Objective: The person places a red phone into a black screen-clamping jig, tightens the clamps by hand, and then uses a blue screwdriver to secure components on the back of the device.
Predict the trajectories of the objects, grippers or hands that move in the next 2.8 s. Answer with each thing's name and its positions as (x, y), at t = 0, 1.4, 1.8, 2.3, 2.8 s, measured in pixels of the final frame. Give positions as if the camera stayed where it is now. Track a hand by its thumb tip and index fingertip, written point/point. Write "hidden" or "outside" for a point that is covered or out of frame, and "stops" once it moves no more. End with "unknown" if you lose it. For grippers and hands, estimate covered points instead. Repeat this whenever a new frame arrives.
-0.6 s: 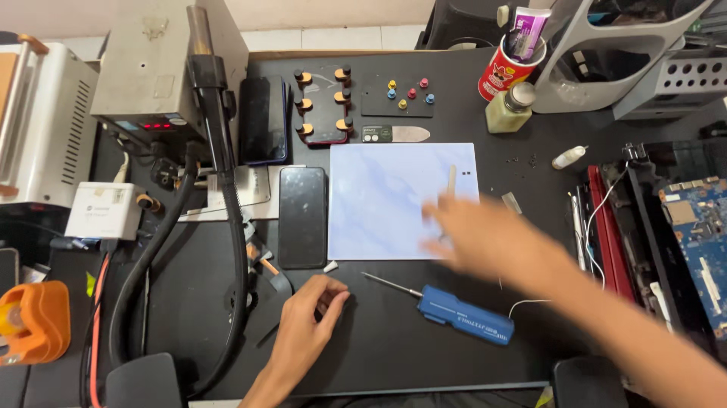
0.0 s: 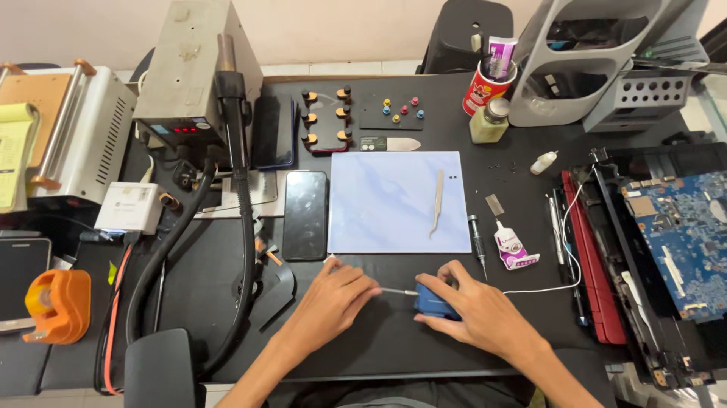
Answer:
blue electric screwdriver: (438, 301) (449, 299) (470, 300) (481, 304) (491, 301)
left hand: (376, 294)/(369, 292) (380, 312)/(374, 305) (387, 324)/(377, 326) (393, 332)/(378, 338) (386, 340)/(368, 347)
right hand: (421, 323)/(420, 276) (432, 315)/(444, 275) (456, 316)/(462, 276) (469, 311)/(472, 279) (483, 301)/(491, 277)

